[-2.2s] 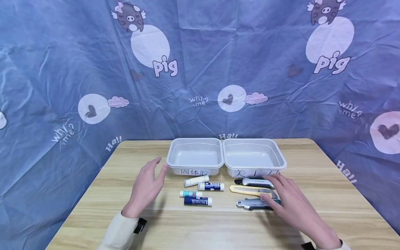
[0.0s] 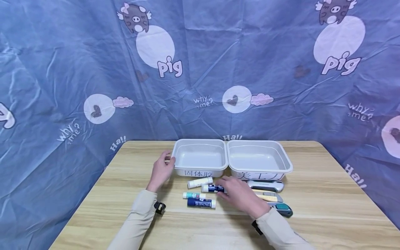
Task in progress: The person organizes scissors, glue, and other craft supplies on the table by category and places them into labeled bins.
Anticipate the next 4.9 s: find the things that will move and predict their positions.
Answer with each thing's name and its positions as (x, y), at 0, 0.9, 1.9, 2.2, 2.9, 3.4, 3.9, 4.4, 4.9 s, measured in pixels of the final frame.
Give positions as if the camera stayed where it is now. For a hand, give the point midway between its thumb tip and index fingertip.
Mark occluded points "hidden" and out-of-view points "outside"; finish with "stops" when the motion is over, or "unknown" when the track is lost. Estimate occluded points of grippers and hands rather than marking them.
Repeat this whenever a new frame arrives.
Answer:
blue glue stick with white cap: (214, 188) (214, 188) (214, 188) (214, 187) (212, 178) (208, 173) (207, 168) (206, 165) (209, 162)
right hand: (220, 191) (219, 190) (220, 189) (220, 189) (217, 181) (213, 175) (211, 170) (209, 167) (212, 164)

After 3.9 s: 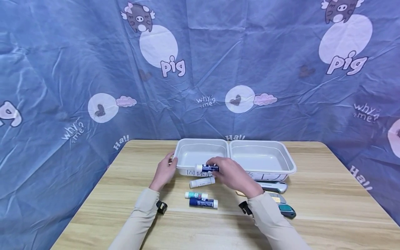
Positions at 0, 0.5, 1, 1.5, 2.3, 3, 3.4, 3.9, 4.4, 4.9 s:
blue glue stick with white cap: (209, 168) (209, 165) (211, 163) (212, 161) (211, 165) (208, 154) stops
right hand: (213, 170) (212, 167) (214, 165) (215, 163) (215, 163) (207, 160) (203, 168) (196, 185) (199, 196) (200, 203)

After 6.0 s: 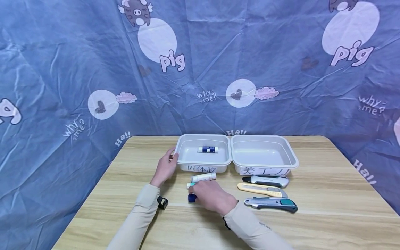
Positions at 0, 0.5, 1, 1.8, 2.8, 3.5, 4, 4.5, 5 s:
large glue stick with dark blue cap: (202, 198) (200, 192) (200, 179) (218, 150) (226, 145) (226, 147) (225, 149) (223, 152) (222, 155)
right hand: (198, 201) (196, 193) (195, 179) (220, 143) (232, 139) (233, 141) (231, 143) (229, 147) (226, 151)

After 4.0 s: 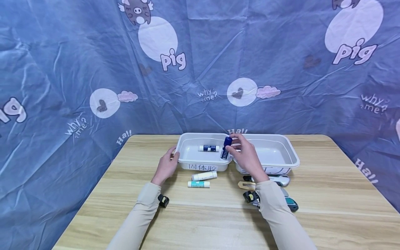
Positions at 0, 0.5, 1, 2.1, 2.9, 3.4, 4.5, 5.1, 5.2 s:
large glue stick with dark blue cap: (226, 149) (224, 152) (223, 154) (210, 158) (210, 158) (210, 158) hidden hidden hidden
right hand: (232, 142) (230, 146) (227, 150) (225, 156) (218, 158) (209, 164) (198, 185) (198, 189) (199, 188)

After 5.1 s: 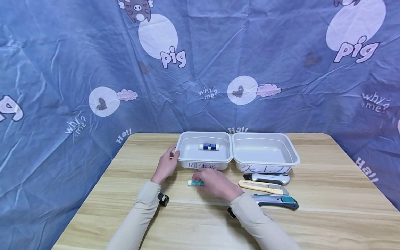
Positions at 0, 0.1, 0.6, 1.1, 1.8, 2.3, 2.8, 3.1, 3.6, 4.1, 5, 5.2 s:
teal and white glue stick: (199, 183) (199, 183) (199, 183) (199, 185) (198, 183) (199, 179) (201, 173) (202, 171) (204, 167) (206, 163) (215, 156) (216, 155)
right hand: (199, 187) (199, 187) (201, 187) (202, 188) (201, 184) (202, 181) (205, 177) (206, 174) (208, 170) (211, 165) (217, 159) (218, 158)

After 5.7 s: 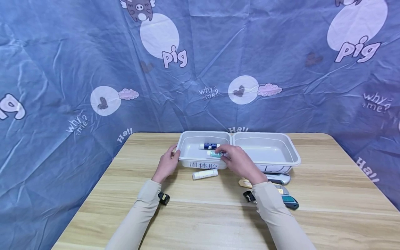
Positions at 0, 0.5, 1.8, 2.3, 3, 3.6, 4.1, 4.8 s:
teal and white glue stick: (218, 154) (218, 154) (207, 155) hidden hidden hidden hidden hidden
right hand: (222, 157) (222, 157) (219, 157) (211, 164) (206, 175) (204, 179) (206, 179) (207, 179)

